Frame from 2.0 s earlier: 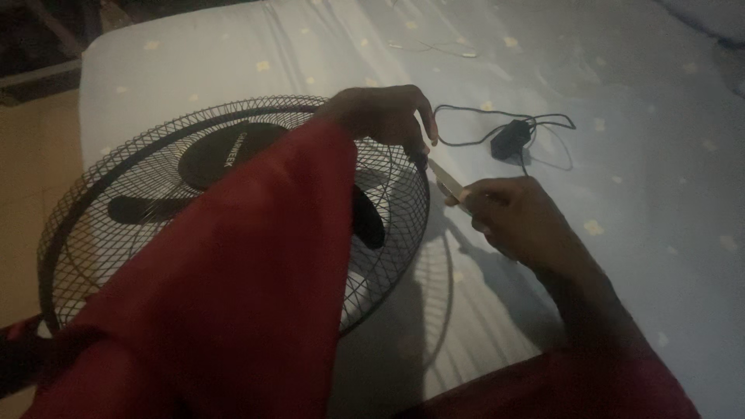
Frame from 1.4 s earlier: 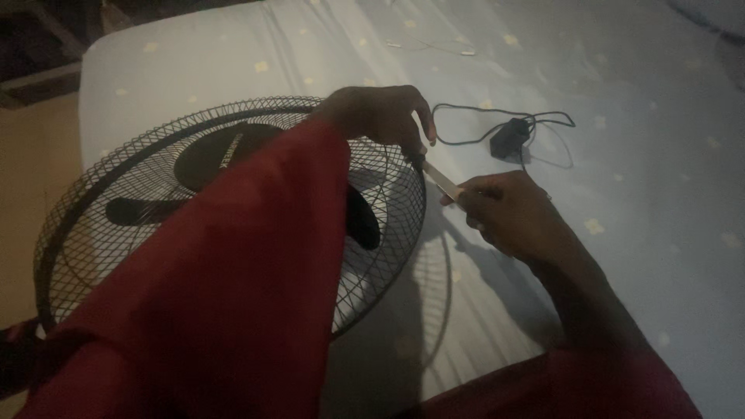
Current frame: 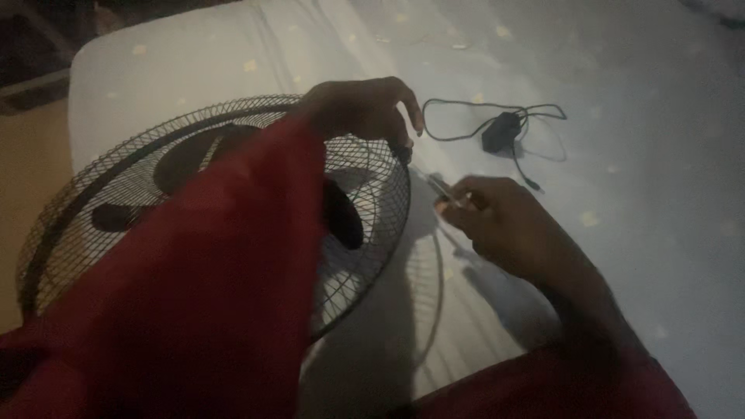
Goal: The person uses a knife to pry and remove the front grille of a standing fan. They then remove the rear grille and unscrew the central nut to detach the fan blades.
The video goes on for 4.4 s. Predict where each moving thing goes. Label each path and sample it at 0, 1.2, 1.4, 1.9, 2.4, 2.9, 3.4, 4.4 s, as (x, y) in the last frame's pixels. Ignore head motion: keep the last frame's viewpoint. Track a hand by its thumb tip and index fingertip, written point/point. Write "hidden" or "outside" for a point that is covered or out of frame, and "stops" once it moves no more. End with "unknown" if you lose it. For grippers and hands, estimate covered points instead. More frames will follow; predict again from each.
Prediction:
orange-handled knife: (454, 199) (435, 229) (431, 229) (427, 186) (430, 192) (435, 192) (449, 198) (432, 233)
right hand: (441, 201)/(446, 209) (425, 195)/(411, 210) (420, 191)/(413, 210) (426, 205)/(421, 198) (432, 190)/(420, 204) (436, 194)/(428, 205) (440, 207)/(447, 206) (425, 207)/(415, 226)

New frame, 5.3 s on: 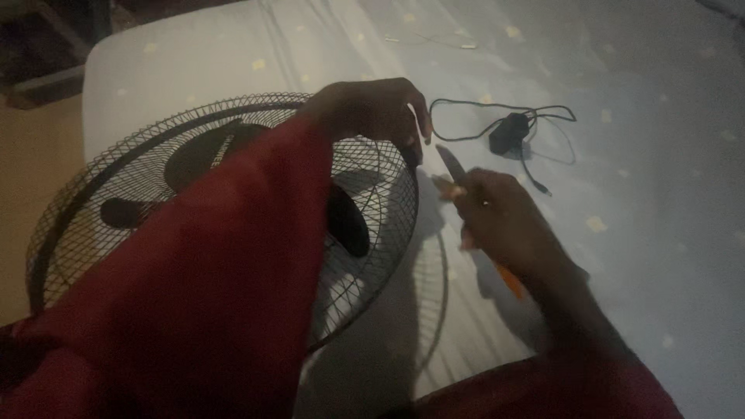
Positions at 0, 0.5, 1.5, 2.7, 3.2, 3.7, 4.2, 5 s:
orange-handled knife: (477, 219) (441, 207) (471, 238) (465, 143) (440, 79) (449, 115) hidden hidden
front wire grille with black logo disc: (219, 159) (216, 159) (250, 167) (282, 166) (270, 129) (284, 146) (305, 170) (300, 169)
black grille retaining ring: (223, 235) (221, 234) (265, 239) (287, 237) (268, 194) (290, 234) (304, 242) (283, 232)
black standing fan: (228, 230) (226, 231) (270, 245) (277, 246) (278, 227) (278, 237) (285, 241) (276, 237)
left hand: (411, 146)/(426, 141) (409, 156)/(416, 149) (105, 152)/(130, 179) (135, 169)/(118, 187) (156, 129)/(154, 163) (140, 134)/(162, 149) (200, 118)/(196, 133) (132, 141)/(124, 135)
right hand: (450, 194)/(446, 205) (423, 162)/(425, 180) (426, 164)/(430, 183) (442, 154)/(452, 151) (423, 87)/(431, 103) (370, 83)/(384, 105) (337, 78)/(369, 106) (378, 100)/(412, 112)

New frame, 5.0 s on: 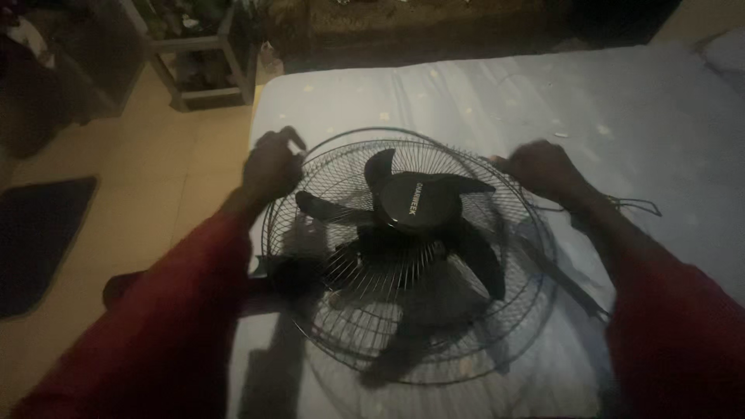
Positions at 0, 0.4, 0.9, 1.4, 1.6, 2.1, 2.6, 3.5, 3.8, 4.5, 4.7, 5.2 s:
orange-handled knife: hidden (579, 275) (570, 247) (561, 219) (604, 147) outside (573, 98) (502, 130) (469, 131) (574, 212) (569, 267) (589, 295)
front wire grille with black logo disc: (416, 201) (422, 207) (411, 197) (417, 173) (422, 109) (341, 24) (363, 124) (416, 72) (435, 92) (434, 110) stops
black grille retaining ring: (402, 247) (392, 252) (392, 252) (392, 252) (392, 252) (392, 252) (392, 252) (392, 252) (392, 252) (392, 252) (392, 252) (379, 256)
left hand: (305, 151)/(299, 146) (283, 174)/(286, 187) (305, 191)/(299, 192) (299, 156)/(283, 152) (276, 103)/(271, 103) (184, 12)/(240, 38) (185, 102)/(221, 95) (293, 137)/(295, 129) (319, 163)/(314, 147) (272, 195)/(270, 185) (268, 203)/(279, 206) (262, 200)/(271, 229)
right hand: (492, 162)/(516, 177) (528, 216)/(519, 218) (536, 182)/(535, 210) (552, 174)/(548, 181) (616, 65)/(591, 83) outside (569, 21)/(547, 8) (492, 109)/(486, 113) (472, 122)/(482, 107) (569, 219)/(562, 211) (549, 265)/(556, 252) (481, 259)/(482, 255)

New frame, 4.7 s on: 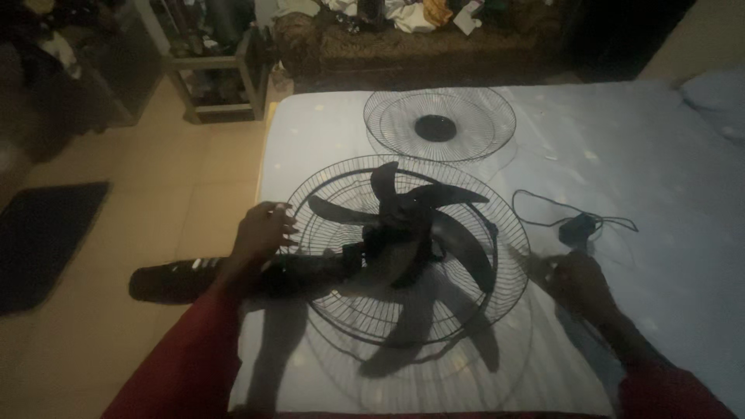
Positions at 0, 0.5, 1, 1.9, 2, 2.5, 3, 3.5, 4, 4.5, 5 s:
orange-handled knife: (559, 274) (576, 297) stops
black grille retaining ring: (393, 256) (383, 259) (393, 281) (385, 211) (381, 192) (432, 110) (660, 135) (625, 181) (608, 174) stops
black power adapter with cable: (576, 229) (576, 229) (576, 229) (576, 229) (576, 229) (576, 229) (576, 229) (576, 229) (613, 189) (615, 197) (615, 197)
left hand: (282, 206)/(291, 210) (275, 204)/(280, 233) (276, 231)/(261, 213) (275, 193)/(268, 181) (266, 190)/(260, 177) (294, 139)/(306, 137) (385, 177)/(371, 157) (368, 194)/(354, 171) (317, 204)/(302, 181) (332, 219)/(324, 203) (352, 223)/(315, 205)
right hand: (542, 274)/(549, 263) (478, 267)/(479, 264) (531, 317)/(510, 304) (491, 181)/(488, 166) (492, 167)/(491, 153) (547, 132)/(544, 132) (632, 216)/(616, 187) (588, 236)/(592, 224) (605, 205)/(606, 191) (491, 195)/(491, 192) (400, 213)/(413, 203)

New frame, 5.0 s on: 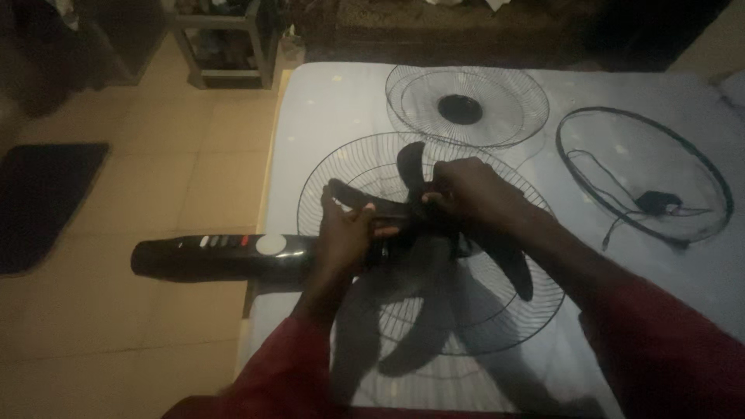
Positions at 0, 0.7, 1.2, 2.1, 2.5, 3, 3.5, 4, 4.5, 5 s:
right hand: (424, 200)/(438, 190) (445, 213)/(431, 196) (426, 200)/(445, 195) (435, 200)/(452, 198) (436, 207)/(416, 181) (435, 211)/(431, 196) (432, 217)/(423, 210) (439, 213)/(438, 204) (434, 213)/(422, 206) (431, 205)/(444, 187)

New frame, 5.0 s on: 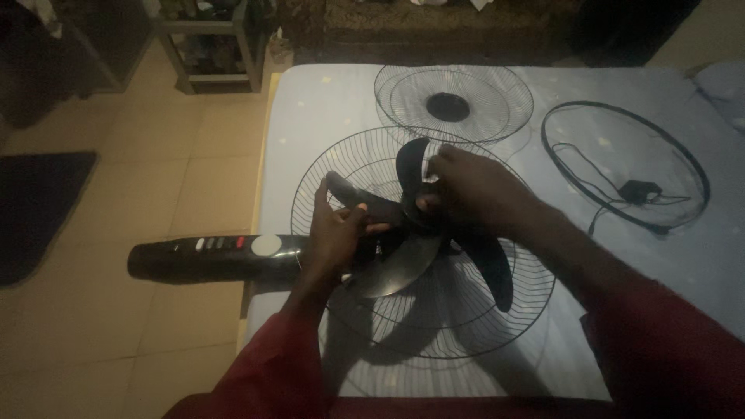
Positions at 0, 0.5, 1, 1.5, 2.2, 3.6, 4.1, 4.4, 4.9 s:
black blade nut: (425, 197) (427, 196) (427, 196) (427, 194) (428, 202) (426, 202) (428, 201) (477, 177) (546, 213)
left hand: (361, 206)/(324, 180) (363, 205)/(328, 178) (363, 207)/(326, 180) (362, 208)/(326, 182) (363, 209)/(324, 184) (371, 212)/(360, 202) (372, 213)/(358, 202) (373, 213)/(357, 201) (376, 210)/(369, 216)
right hand: (424, 202)/(436, 184) (426, 203)/(434, 176) (427, 198)/(451, 205) (432, 199)/(449, 204) (436, 224)/(419, 206) (421, 222)/(421, 190) (423, 219)/(414, 183) (474, 162)/(462, 165) (528, 242)/(519, 222)

